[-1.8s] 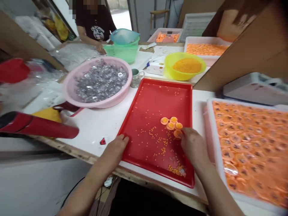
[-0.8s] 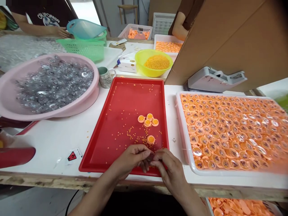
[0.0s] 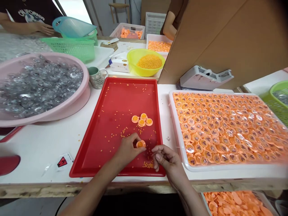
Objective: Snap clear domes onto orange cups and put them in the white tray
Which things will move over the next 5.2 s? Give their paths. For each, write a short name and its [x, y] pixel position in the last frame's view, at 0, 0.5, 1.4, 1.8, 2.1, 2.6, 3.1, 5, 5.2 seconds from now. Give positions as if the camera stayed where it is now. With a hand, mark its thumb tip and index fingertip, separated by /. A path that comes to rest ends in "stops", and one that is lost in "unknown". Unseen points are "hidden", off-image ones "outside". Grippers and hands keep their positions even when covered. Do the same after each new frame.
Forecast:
orange cup: [141, 145] [131, 145] [145, 152] [145, 156] [145, 156] [145, 156] [146, 154] [250, 152] outside
clear plastic dome: [153, 156] [148, 153] [147, 155] [147, 159] [148, 160] [149, 158] [149, 156] [225, 145] [280, 155]
left hand: [144, 145]/[140, 145] [142, 144]/[141, 141] [147, 158]/[151, 143] [150, 161]/[151, 149] [152, 164]/[152, 150] [151, 162]/[153, 148] [149, 157]/[153, 144] unknown
right hand: [156, 153]/[154, 151] [150, 154]/[150, 148] [151, 153]/[151, 155] [152, 159]/[152, 162] [155, 159]/[150, 161] [153, 155]/[151, 156] [152, 155]/[152, 158] [235, 154]/[231, 148] [284, 156]/[282, 155]

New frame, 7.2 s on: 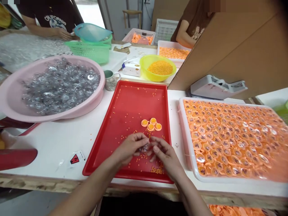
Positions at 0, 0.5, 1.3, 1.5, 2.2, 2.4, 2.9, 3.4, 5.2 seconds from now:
orange cup: [145, 123] [145, 123] [145, 123] [145, 123] [145, 122] [142, 131] [149, 148] [153, 149] [274, 166]
handful of clear plastic domes: [144, 147] [151, 153] [145, 156] hidden hidden hidden hidden hidden hidden
clear plastic dome: hidden hidden [154, 148] [157, 148] [154, 150] [155, 149] [154, 151] [154, 149] [277, 165]
left hand: [151, 139]/[147, 144] [152, 138]/[157, 147] [154, 146]/[153, 147] [156, 146]/[155, 149] [145, 125]/[146, 121] [143, 132]/[143, 132] [152, 151]/[153, 145] [154, 150]/[157, 145] unknown
right hand: [153, 147]/[151, 140] [153, 155]/[151, 145] [158, 148]/[157, 148] [160, 147]/[158, 145] [155, 148]/[156, 150] [155, 147]/[157, 149] [154, 147]/[155, 148] [156, 147]/[158, 148] [286, 166]/outside

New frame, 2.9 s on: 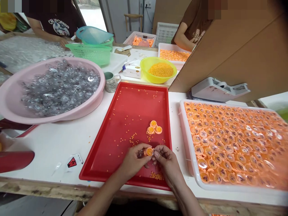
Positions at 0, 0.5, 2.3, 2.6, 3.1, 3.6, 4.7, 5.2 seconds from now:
orange cup: [149, 152] [154, 153] [281, 173] hidden hidden hidden hidden hidden
orange cup: [151, 130] [151, 130] [151, 130] [151, 130] [151, 130] [151, 130] [150, 145] [152, 149]
handful of clear plastic domes: hidden hidden hidden [144, 157] [139, 147] [135, 140] [143, 147] [143, 153]
clear plastic dome: [154, 155] [154, 154] [285, 172] hidden hidden hidden hidden hidden
right hand: [154, 151]/[155, 152] [156, 151]/[158, 153] outside [253, 167]/[251, 163] [149, 159]/[144, 163] [150, 151]/[142, 146] [157, 148]/[157, 147] [157, 151]/[158, 151]

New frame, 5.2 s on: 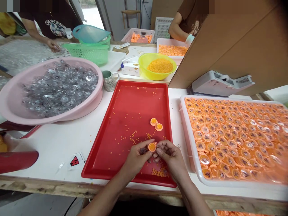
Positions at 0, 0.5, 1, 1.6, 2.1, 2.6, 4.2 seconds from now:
orange cup: [152, 146] [156, 148] [154, 147] [152, 149] [152, 151] [157, 153] hidden
left hand: [155, 151]/[155, 140] [155, 153]/[158, 143] [155, 152]/[153, 141] [151, 153]/[151, 147] [154, 155]/[159, 146] [157, 156]/[161, 148] unknown
right hand: [156, 148]/[158, 148] [157, 147]/[159, 151] [157, 149]/[159, 154] [156, 152]/[154, 147] [160, 153]/[156, 151] [161, 161]/[159, 150] unknown

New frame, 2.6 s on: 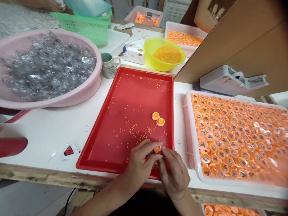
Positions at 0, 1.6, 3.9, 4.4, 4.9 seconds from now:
orange cup: [155, 116] hidden hidden hidden [144, 141]

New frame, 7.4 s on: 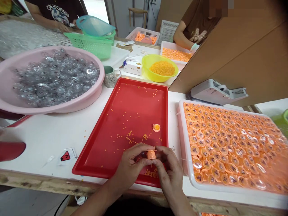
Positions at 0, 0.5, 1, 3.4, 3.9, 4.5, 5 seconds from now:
orange cup: [151, 154] [151, 148] [154, 149] hidden hidden hidden hidden
orange cup: [156, 128] [156, 128] [156, 128] [156, 129] [148, 133] [138, 137] [138, 138]
clear plastic dome: [152, 158] [152, 152] [154, 153] hidden hidden hidden hidden
left hand: [153, 159]/[156, 153] [152, 151]/[153, 146] [155, 152]/[155, 148] [159, 131]/[159, 131] unknown
right hand: [157, 157]/[157, 150] [154, 154]/[153, 150] [157, 156]/[157, 149] [184, 160]/[179, 156] unknown

